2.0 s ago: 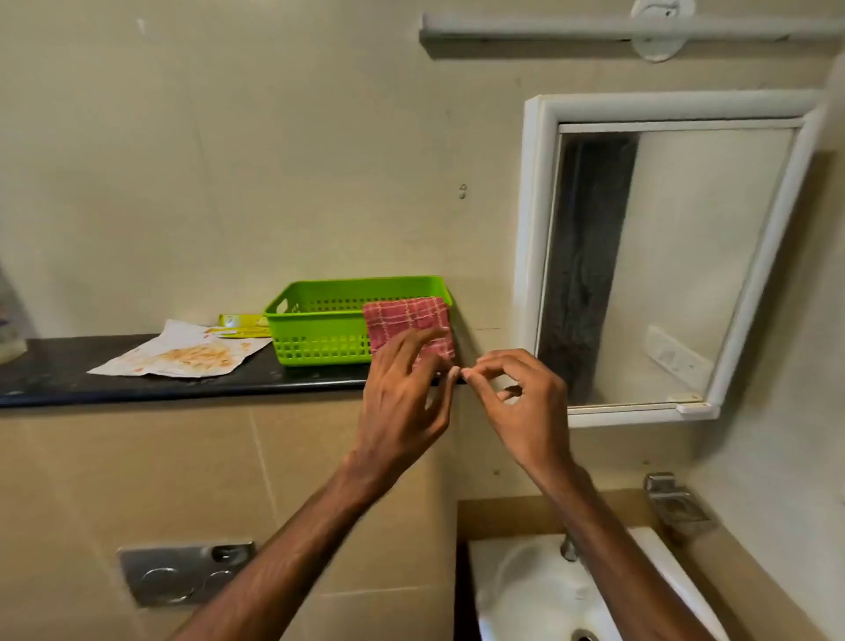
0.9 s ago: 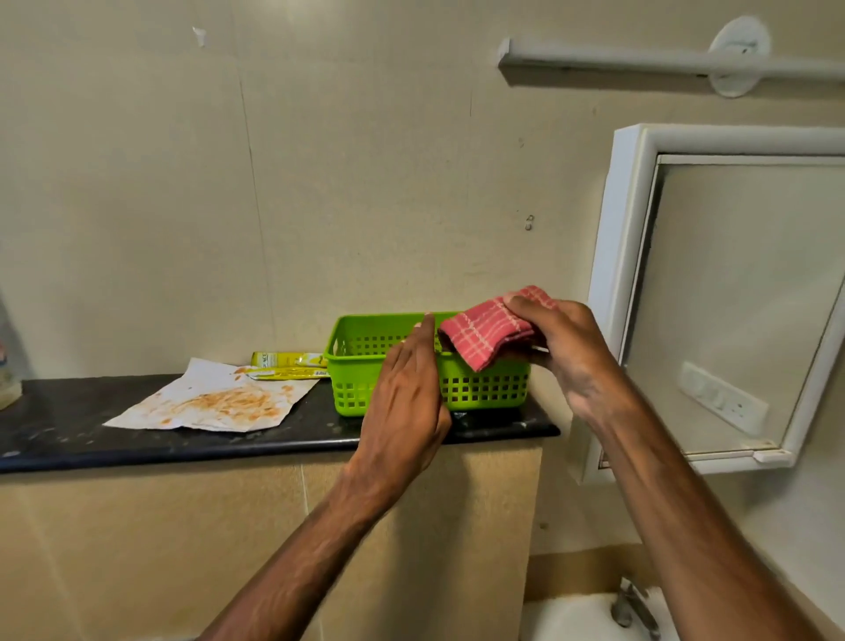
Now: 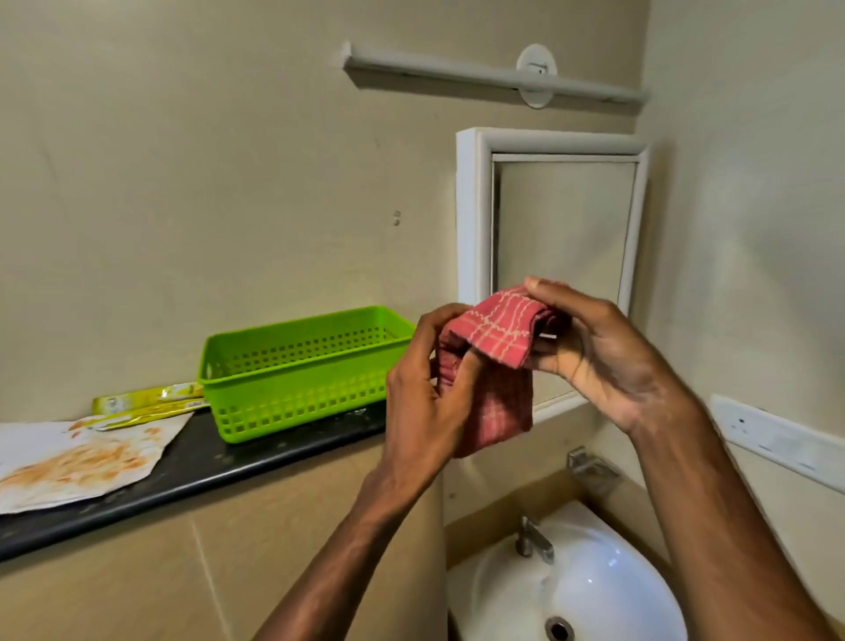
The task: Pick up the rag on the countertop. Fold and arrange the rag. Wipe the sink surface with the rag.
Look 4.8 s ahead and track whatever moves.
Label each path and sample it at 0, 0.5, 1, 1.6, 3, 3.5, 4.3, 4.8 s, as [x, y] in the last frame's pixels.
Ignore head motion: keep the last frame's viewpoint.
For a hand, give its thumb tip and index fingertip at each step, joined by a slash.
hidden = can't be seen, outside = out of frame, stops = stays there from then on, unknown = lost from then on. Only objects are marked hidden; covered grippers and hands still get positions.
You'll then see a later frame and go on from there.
red checked rag: [496, 354] [539, 499] [556, 479] [545, 547] [531, 553] [571, 507] [565, 555] [471, 556]
left hand: [482, 345]/[469, 312] [525, 422]/[535, 429] [518, 530]/[527, 527] [522, 548]/[547, 562] [500, 532]/[525, 575] [517, 482]/[523, 499] [506, 563]/[493, 562] outside/[467, 629]
right hand: [528, 290]/[512, 301] [550, 440]/[546, 394] [557, 415]/[552, 411] [524, 560]/[521, 537] [512, 586]/[502, 535] [564, 494]/[551, 477] [562, 556]/[552, 544] [475, 569]/[455, 550]

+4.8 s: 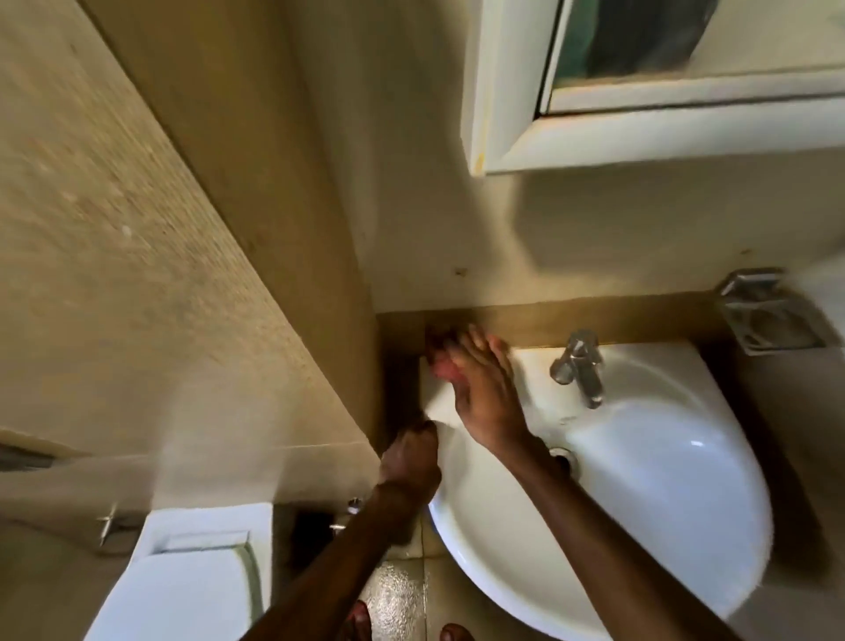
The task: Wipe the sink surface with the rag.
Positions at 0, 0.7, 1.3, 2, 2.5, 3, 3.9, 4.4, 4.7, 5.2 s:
red checked rag: [452, 362] [448, 383] [457, 384] [488, 391] [504, 392] [510, 400] [517, 369] [517, 367] [450, 400] [466, 403]
left hand: [421, 456]/[426, 426] [423, 446]/[419, 416] [426, 427]/[417, 385] [449, 427]/[449, 407] [433, 427]/[441, 396] [434, 421]/[442, 410] [433, 402]/[426, 392] [432, 407]/[436, 407] [415, 399]/[397, 384] [423, 412]/[416, 398]
right hand: [459, 374]/[443, 341] [420, 398]/[427, 360] [430, 407]/[437, 368] [454, 397]/[491, 367] [476, 399]/[510, 370] [486, 416]/[512, 383] [518, 379]/[515, 352] [514, 376]/[505, 352] [417, 421]/[415, 398] [440, 420]/[445, 404]

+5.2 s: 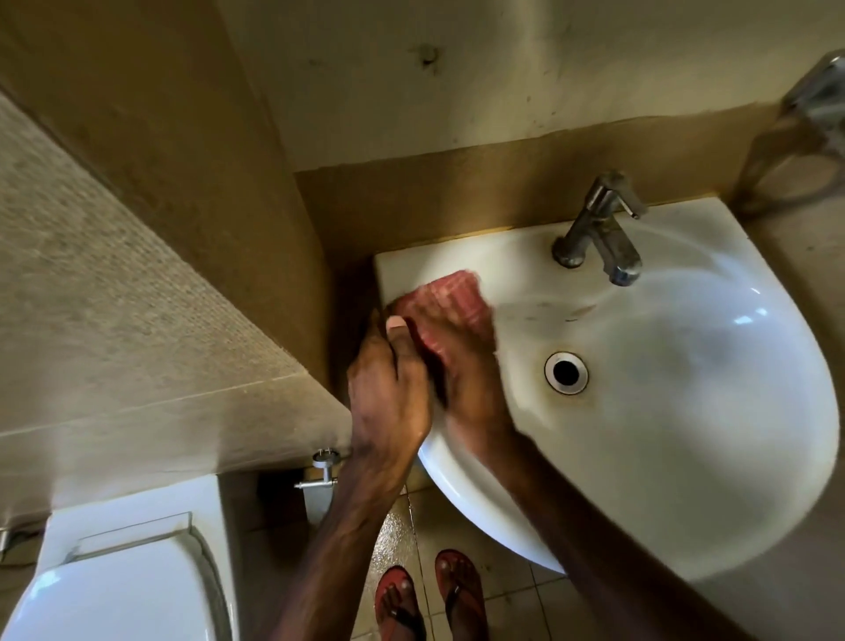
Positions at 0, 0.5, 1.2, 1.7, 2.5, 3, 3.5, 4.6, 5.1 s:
red checked rag: [449, 303] [448, 307] [440, 352] [482, 479] [501, 506] [449, 437] [458, 416] [487, 398] [478, 375]
left hand: [389, 320]/[376, 306] [376, 310]/[365, 300] [395, 292]/[382, 284] [420, 333]/[411, 341] [422, 339]/[406, 336] [425, 337]/[410, 336] [418, 330]/[416, 337] [425, 349]/[405, 320] [414, 348]/[396, 314]
right hand: [415, 331]/[418, 309] [425, 348]/[407, 308] [379, 387]/[391, 331] [481, 553]/[426, 505] [479, 536]/[493, 459] [414, 449]/[448, 387] [414, 416]/[454, 373] [464, 426]/[468, 368] [458, 400]/[480, 363]

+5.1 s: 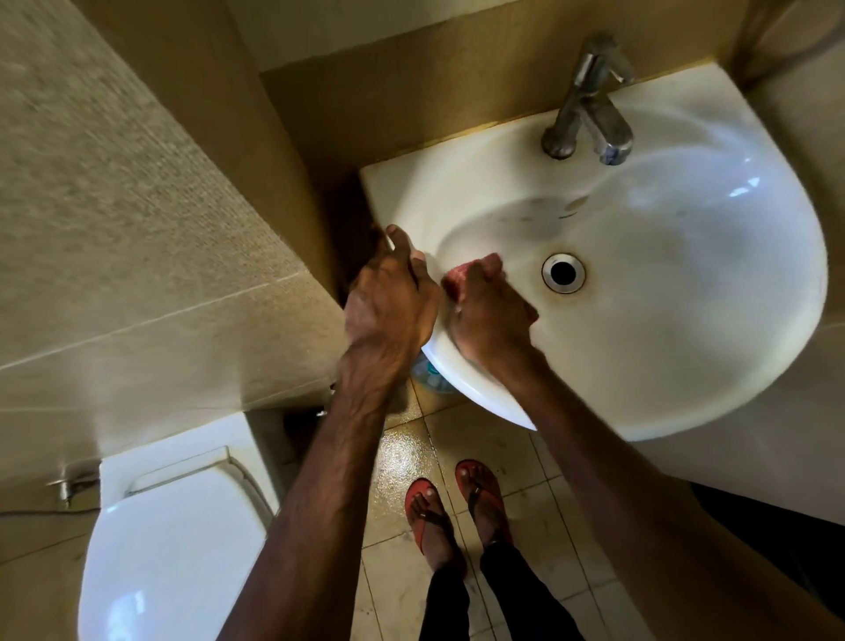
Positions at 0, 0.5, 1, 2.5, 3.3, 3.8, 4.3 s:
red checked rag: [481, 280] [533, 301] [529, 391] [489, 341] [514, 235] [519, 242] [488, 244]
left hand: [415, 253]/[393, 223] [438, 276]/[394, 233] [439, 271]/[396, 234] [421, 280]/[393, 233] [418, 240]/[418, 176] [422, 244]/[424, 179] [429, 235]/[428, 180]
right hand: [463, 306]/[481, 269] [520, 331]/[518, 291] [528, 421]/[504, 376] [486, 341]/[478, 348] [565, 208]/[536, 216] [535, 209]/[519, 215] [477, 201]/[483, 217]

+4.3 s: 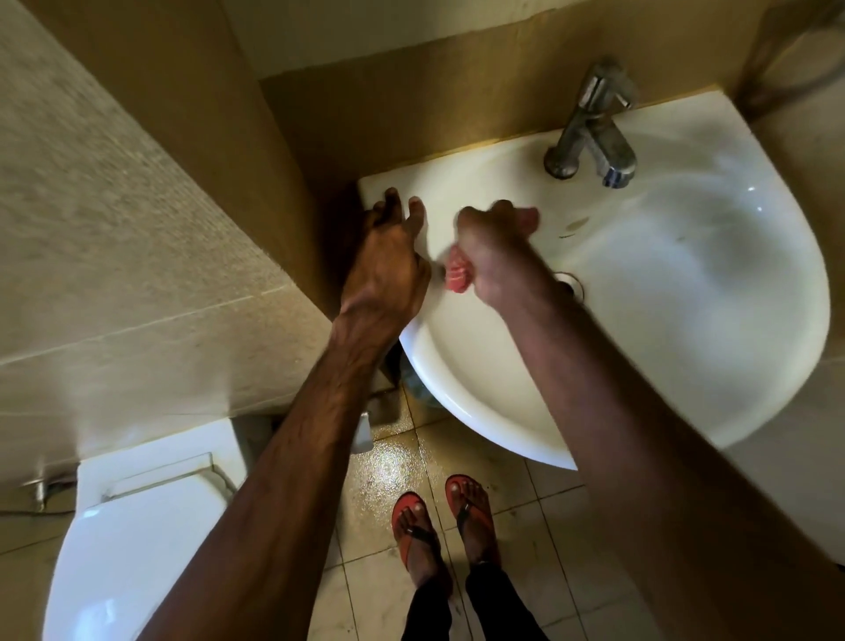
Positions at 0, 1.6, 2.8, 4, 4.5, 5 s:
red checked rag: [469, 260] [534, 252] [521, 269] [451, 312] [450, 337] [456, 375]
right hand: [458, 218]/[464, 234] [489, 272]/[513, 270] [544, 228]/[541, 237] [465, 356]/[442, 297] [458, 385]/[427, 319] [435, 412]/[471, 336]

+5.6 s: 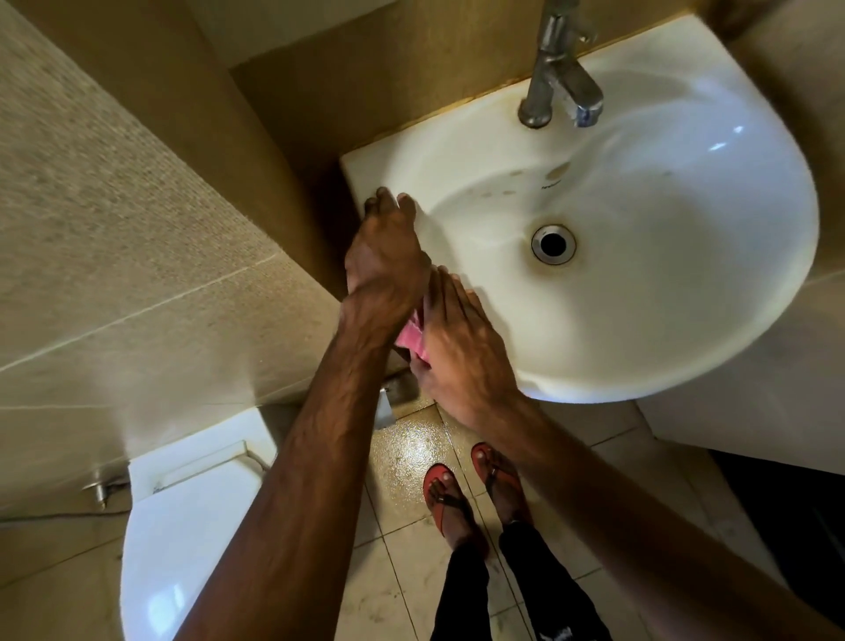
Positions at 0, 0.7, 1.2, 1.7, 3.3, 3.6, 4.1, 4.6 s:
red checked rag: [416, 333] [466, 365] [591, 388] [586, 364] [541, 237] [566, 268] [568, 275] [642, 352]
left hand: [411, 252]/[401, 198] [448, 279]/[467, 247] [499, 317]/[512, 301] [501, 321]/[511, 309] [495, 297]/[500, 287] [505, 306]/[504, 298] [520, 305]/[513, 293] [512, 307]/[510, 297]
right hand: [411, 357]/[435, 273] [480, 405]/[474, 331] [608, 428]/[585, 340] [587, 370]/[573, 334] [524, 281]/[507, 240] [552, 299]/[531, 271] [546, 311]/[527, 276] [618, 385]/[578, 354]

